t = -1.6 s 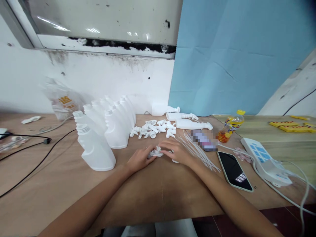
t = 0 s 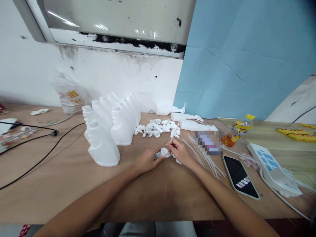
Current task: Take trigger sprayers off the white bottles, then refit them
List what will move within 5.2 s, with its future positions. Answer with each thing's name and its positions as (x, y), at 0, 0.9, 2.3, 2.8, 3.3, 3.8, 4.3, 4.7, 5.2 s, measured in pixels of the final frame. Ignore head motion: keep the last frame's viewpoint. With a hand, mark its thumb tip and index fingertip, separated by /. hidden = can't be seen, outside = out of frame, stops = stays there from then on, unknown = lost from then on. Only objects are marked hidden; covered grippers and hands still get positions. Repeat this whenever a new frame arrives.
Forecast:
white plastic bottle: (103, 145) (103, 145) (106, 146) (133, 154) (136, 155) (144, 164) (144, 166) stops
white trigger sprayer: (163, 153) (162, 153) (201, 127) (211, 125) (213, 126) (180, 140) (178, 144) stops
thin white dip tube: (177, 124) (176, 124) (166, 134) (172, 129) (175, 129) hidden hidden hidden hidden
left hand: (157, 157)/(157, 149) (157, 157)/(157, 148) (111, 152)/(84, 142) (123, 164)/(121, 147) (124, 165)/(123, 148) (132, 172)/(139, 154) (132, 173)/(139, 156) stops
right hand: (158, 144)/(161, 148) (157, 145)/(159, 149) (196, 124)/(189, 128) (201, 123)/(197, 127) (201, 123)/(198, 127) (164, 149)/(162, 144) (160, 151)/(162, 143) (162, 150)/(161, 142) (159, 149)/(162, 154)

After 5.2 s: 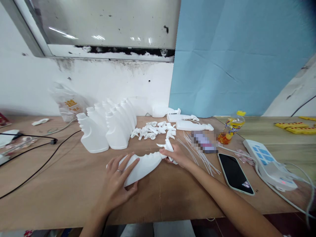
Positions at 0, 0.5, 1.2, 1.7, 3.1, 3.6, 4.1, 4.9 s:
white plastic bottle: (137, 169) (138, 168) (123, 172) (122, 172) (144, 117) stops
white trigger sprayer: (167, 146) (169, 147) (168, 152) (168, 153) (161, 116) stops
white trigger sprayer: hidden hidden hidden hidden (169, 133) (146, 156) (140, 174) (142, 173)
left hand: (125, 177)/(132, 159) (124, 178)/(131, 159) (143, 163)/(145, 147) (144, 163)/(146, 147) (128, 175)/(131, 166) (134, 181)/(128, 159) (133, 179)/(136, 170) (133, 179)/(134, 168)
right hand: (152, 150)/(156, 155) (152, 156)/(155, 153) (147, 163)/(149, 156) (148, 163)/(148, 156) (168, 132)/(164, 129) (139, 158)/(138, 154) (169, 151)/(164, 151) (164, 148)/(162, 149)

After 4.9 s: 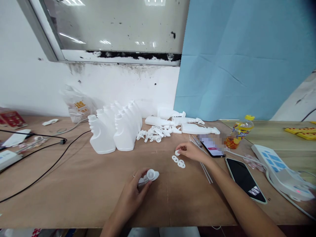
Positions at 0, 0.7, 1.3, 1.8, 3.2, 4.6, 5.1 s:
white trigger sprayer: (150, 176) (151, 176) (151, 176) (152, 176) (154, 176) (153, 176) (201, 132)
thin white dip tube: hidden hidden hidden hidden (163, 143) (143, 152) (174, 137)
small white round gasket: (177, 152) (172, 146) (152, 171) (154, 173) hidden hidden hidden
left hand: (141, 181)/(141, 171) (141, 182)/(142, 171) (142, 182)/(144, 174) (142, 182)/(144, 176) (144, 183)/(147, 172) (146, 177)/(143, 173) (101, 130)/(80, 125)
right hand: (171, 151)/(169, 152) (165, 146)/(166, 148) (147, 182)/(145, 176) (151, 174)/(145, 170) (147, 163)/(147, 170) (154, 178)/(142, 169) (187, 135)/(184, 132)

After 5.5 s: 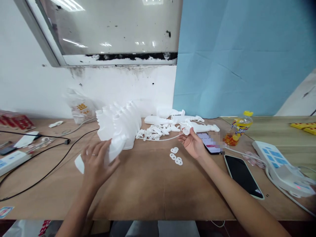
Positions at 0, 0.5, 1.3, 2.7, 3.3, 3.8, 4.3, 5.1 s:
white plastic bottle: (101, 153) (110, 161) (125, 168) (124, 169) (125, 168) (125, 168) (125, 170) (121, 171)
white trigger sprayer: (188, 127) (183, 129) (163, 147) (158, 154) (160, 154) (160, 155) (161, 156) (161, 161)
thin white dip tube: (163, 140) (159, 146) (157, 156) hidden hidden hidden hidden hidden
left hand: (108, 156)/(102, 141) (117, 163)/(118, 149) (131, 169)/(135, 155) (135, 171)/(137, 158) (135, 172)/(137, 158) (136, 174)/(138, 159) (135, 175)/(137, 162) (141, 169)/(143, 155)
right hand: (182, 128)/(176, 130) (177, 130)/(172, 135) (153, 156)/(153, 148) (148, 164)/(150, 153) (150, 166)/(150, 156) (150, 166)/(152, 159) (148, 165)/(154, 167) (145, 173)/(147, 168)

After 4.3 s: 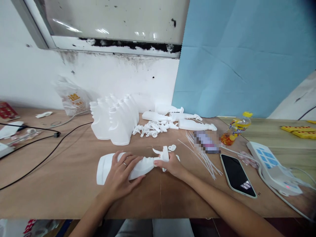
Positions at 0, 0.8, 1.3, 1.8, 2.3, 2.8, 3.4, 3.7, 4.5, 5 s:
white plastic bottle: (123, 169) (118, 169) (155, 155) (175, 134) (191, 117) stops
white trigger sprayer: (163, 155) (160, 160) (183, 126) (196, 123) (207, 121) stops
white trigger sprayer: hidden hidden hidden hidden (153, 133) (152, 133) (144, 160) (146, 162) (148, 164) (149, 167)
thin white dip tube: hidden hidden hidden hidden hidden hidden hidden hidden (187, 147) (186, 157)
left hand: (133, 173)/(135, 159) (138, 167)/(142, 152) (134, 164)/(134, 147) (131, 165)/(134, 156) (134, 169)/(138, 163) (134, 169)/(138, 164) (136, 168)/(136, 155) (136, 167)/(138, 158) (135, 171)/(140, 162) (134, 175)/(143, 164)
right hand: (146, 162)/(152, 165) (143, 170)/(145, 165) (172, 130)/(172, 134) unknown

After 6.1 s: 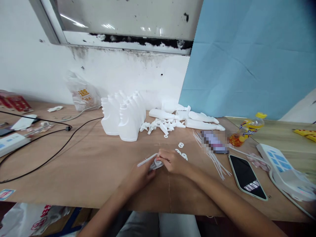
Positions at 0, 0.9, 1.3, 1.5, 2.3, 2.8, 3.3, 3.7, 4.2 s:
white plastic bottle: (128, 126) (131, 123) (128, 134) (126, 139) (141, 159) (137, 159) (138, 159) stops
white trigger sprayer: (157, 164) (201, 131) (200, 130) (199, 131) (177, 144) stops
thin white dip tube: (147, 160) (166, 137) (170, 132) (171, 131) hidden hidden hidden hidden hidden
left hand: (144, 172)/(150, 162) (130, 127)/(114, 117) (124, 143)/(117, 127) (123, 145)/(120, 130) (136, 166)/(149, 149) (135, 166)/(146, 149) (135, 166)/(147, 150) (135, 166)/(146, 150) (136, 168)/(148, 153)
right hand: (149, 159)/(152, 164) (189, 129)/(184, 132) (195, 126)/(190, 131) (193, 127)/(189, 131) (164, 150)/(162, 143) (161, 149)/(163, 142) (160, 151)/(160, 142) (160, 157)/(159, 150) (161, 146)/(163, 150)

